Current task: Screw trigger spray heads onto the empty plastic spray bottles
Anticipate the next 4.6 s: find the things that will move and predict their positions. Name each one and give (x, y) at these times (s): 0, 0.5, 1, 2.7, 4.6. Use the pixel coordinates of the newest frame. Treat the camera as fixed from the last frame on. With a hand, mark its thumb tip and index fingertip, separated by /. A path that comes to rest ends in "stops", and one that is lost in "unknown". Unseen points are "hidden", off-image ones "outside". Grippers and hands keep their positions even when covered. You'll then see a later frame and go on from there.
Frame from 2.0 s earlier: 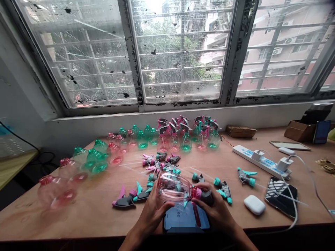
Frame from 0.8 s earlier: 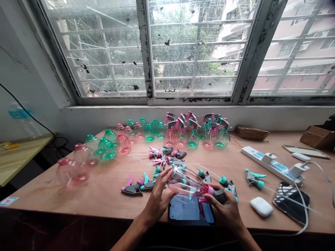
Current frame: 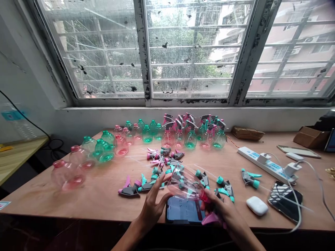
clear pink plastic bottle: (184, 184) (185, 187) (177, 195) (227, 147) (228, 149)
pink and grey trigger spray head: (211, 208) (215, 212) (209, 211) (237, 134) (238, 134)
clear pink plastic bottle: (121, 146) (121, 146) (121, 146) (120, 146) (166, 178)
pink and grey trigger spray head: (177, 155) (177, 155) (177, 155) (177, 155) (227, 181)
left hand: (170, 194)/(163, 175) (165, 195)/(169, 187) (167, 204)/(167, 173) (125, 141)/(114, 132) (166, 189)/(163, 168)
right hand: (205, 189)/(203, 205) (206, 192)/(204, 207) (197, 214)/(196, 209) (228, 131)/(241, 129) (228, 179)/(222, 175)

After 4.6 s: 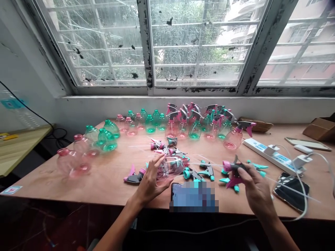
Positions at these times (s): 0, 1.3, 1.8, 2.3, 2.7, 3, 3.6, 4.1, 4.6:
clear pink plastic bottle: (171, 167) (193, 171) (195, 168) (197, 168) (195, 170) (197, 169) (195, 177) stops
pink and grey trigger spray head: (235, 171) (220, 183) (222, 181) (224, 180) (224, 181) (224, 182) (222, 184) stops
left hand: (171, 178)/(168, 158) (179, 182)/(177, 162) (179, 181)/(177, 165) (177, 177)/(178, 165) (180, 180)/(179, 167) (178, 178)/(178, 163) (183, 189)/(176, 160) (183, 191)/(175, 161) (184, 193)/(176, 160)
right hand: (235, 169)/(229, 165) (207, 185)/(209, 179) (209, 182)/(211, 178) (211, 181)/(212, 177) (211, 182)/(212, 177) (211, 182)/(211, 178) (211, 183)/(210, 180) stops

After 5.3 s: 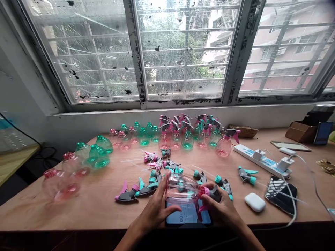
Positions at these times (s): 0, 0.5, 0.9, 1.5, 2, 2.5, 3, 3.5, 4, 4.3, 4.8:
left hand: (178, 207)/(168, 173) (178, 204)/(169, 173) (178, 204)/(169, 173) (174, 198)/(168, 173) (175, 199)/(168, 172) (174, 198)/(167, 173) (177, 205)/(167, 173) (178, 204)/(167, 172) stops

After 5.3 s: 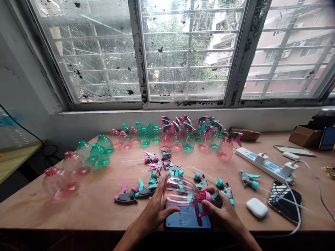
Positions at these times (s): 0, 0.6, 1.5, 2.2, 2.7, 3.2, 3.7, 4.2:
left hand: (178, 209)/(167, 173) (176, 204)/(167, 174) (176, 205)/(168, 174) (178, 210)/(169, 175) (178, 211)/(169, 176) (174, 204)/(169, 177) stops

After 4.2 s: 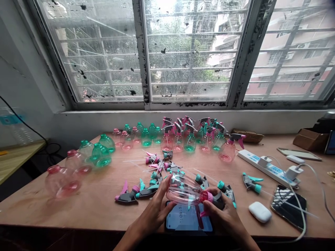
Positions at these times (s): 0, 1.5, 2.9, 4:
clear pink plastic bottle: (184, 190) (183, 194) (184, 193) (181, 202)
pink and grey trigger spray head: (215, 200) (214, 201) (216, 201) (214, 220)
left hand: (175, 204)/(169, 176) (178, 210)/(169, 175) (177, 212)/(169, 177) (182, 240)/(170, 180)
right hand: (204, 201)/(205, 195) (204, 203)/(204, 197) (206, 199)/(205, 196) (207, 204)/(204, 217)

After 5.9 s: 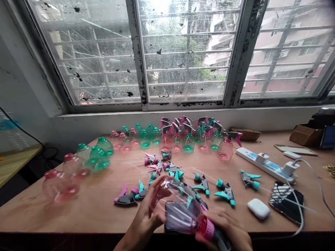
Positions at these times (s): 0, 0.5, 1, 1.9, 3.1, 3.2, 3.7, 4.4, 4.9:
clear pink plastic bottle: (179, 208) (169, 179) (221, 149) (210, 152) stops
pink and grey trigger spray head: hidden (209, 183) (220, 130) (217, 137) stops
clear pink plastic bottle: (60, 186) (60, 186) (60, 186) (60, 186) (144, 197) (146, 194) (143, 194) (152, 199) (160, 205)
pink and grey trigger spray head: hidden hidden hidden hidden (166, 165) (165, 163) (191, 144) (222, 210) (216, 209)
left hand: (159, 218)/(166, 176) (158, 191)/(153, 161) (151, 199)/(158, 197) unknown

